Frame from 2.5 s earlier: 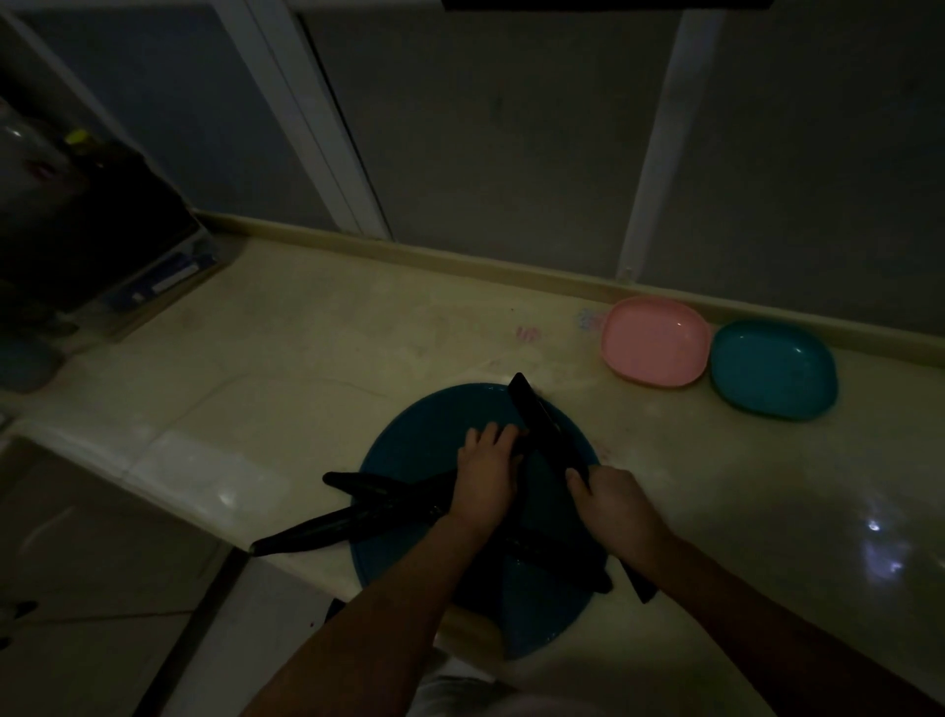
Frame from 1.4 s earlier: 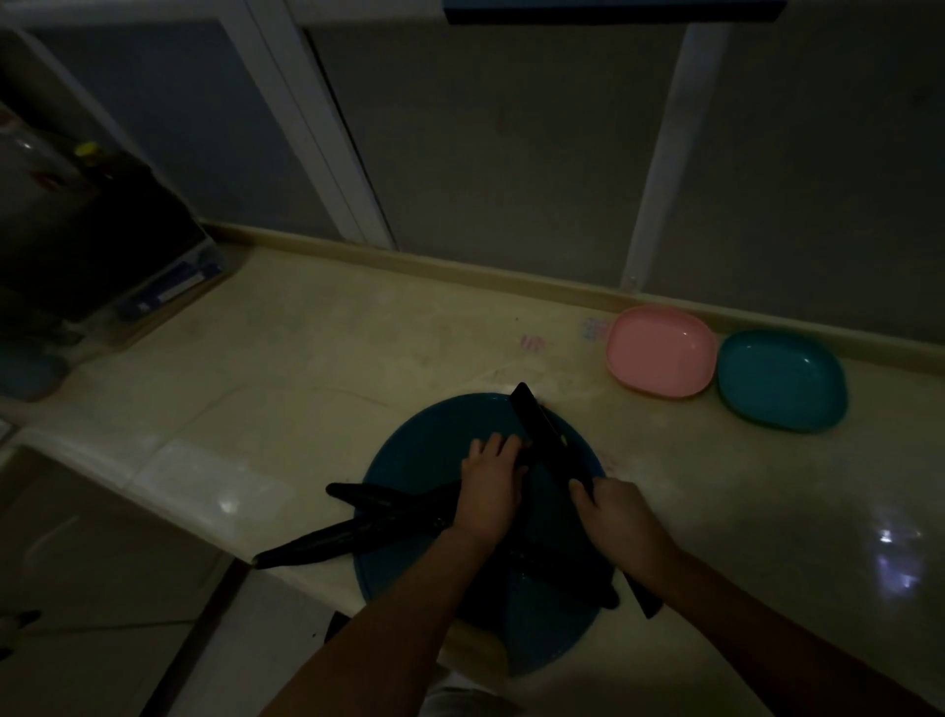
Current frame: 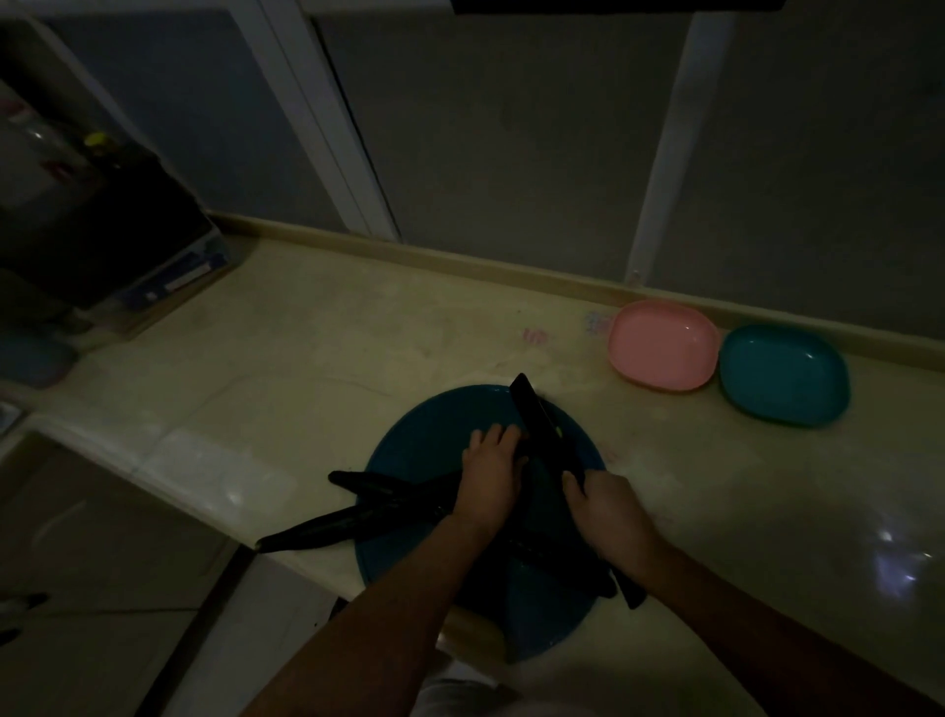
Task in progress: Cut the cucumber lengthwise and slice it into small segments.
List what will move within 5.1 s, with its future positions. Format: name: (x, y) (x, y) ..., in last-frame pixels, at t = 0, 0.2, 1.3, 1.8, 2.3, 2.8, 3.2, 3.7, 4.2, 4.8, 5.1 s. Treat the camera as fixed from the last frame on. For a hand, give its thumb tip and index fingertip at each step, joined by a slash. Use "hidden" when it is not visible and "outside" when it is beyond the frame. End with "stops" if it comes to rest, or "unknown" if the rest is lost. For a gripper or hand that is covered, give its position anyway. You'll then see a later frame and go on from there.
right hand: (565, 470)/(580, 508) (560, 471)/(571, 509) (564, 474)/(574, 515) (565, 467)/(575, 508) (559, 469)/(569, 510) (557, 469)/(567, 509) (553, 475)/(559, 514) (559, 475)/(569, 515) (549, 471)/(558, 511) (560, 475)/(572, 515) (558, 474)/(568, 516)

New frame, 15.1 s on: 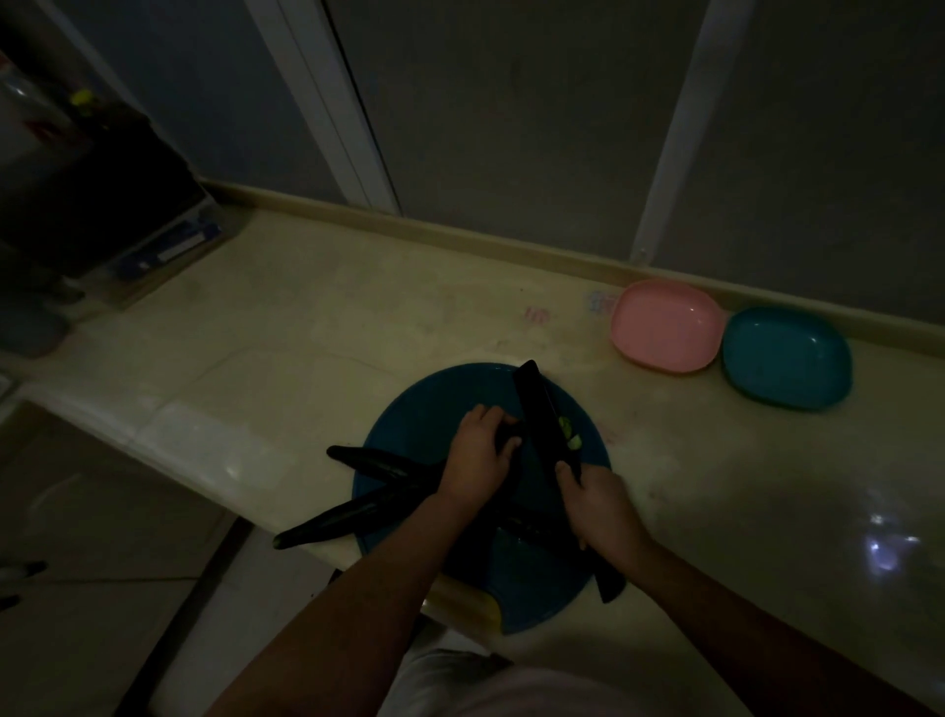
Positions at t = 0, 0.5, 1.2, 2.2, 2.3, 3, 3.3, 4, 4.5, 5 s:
black kitchen knife: (548, 432) (540, 429) (547, 433) (538, 433) (536, 433) (538, 436) (536, 433) (522, 430) (536, 433) (534, 435)
right hand: (559, 461)/(568, 501) (551, 459)/(559, 500) (558, 462)/(567, 502) (548, 464)/(559, 506) (548, 464)/(559, 506) (550, 465)/(562, 508) (548, 464)/(560, 504) (534, 456)/(548, 499) (548, 461)/(556, 501) (544, 463)/(556, 504)

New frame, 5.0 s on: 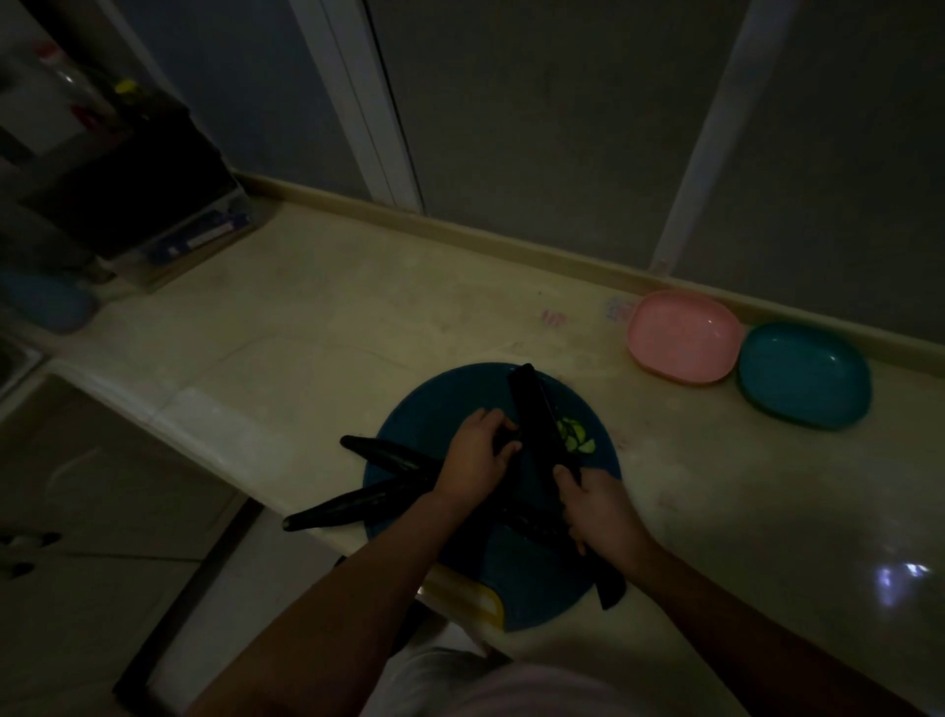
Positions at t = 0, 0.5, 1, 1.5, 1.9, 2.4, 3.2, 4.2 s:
black kitchen knife: (546, 436) (540, 434) (541, 437) (535, 436) (529, 430) (540, 435) (526, 428) (536, 430)

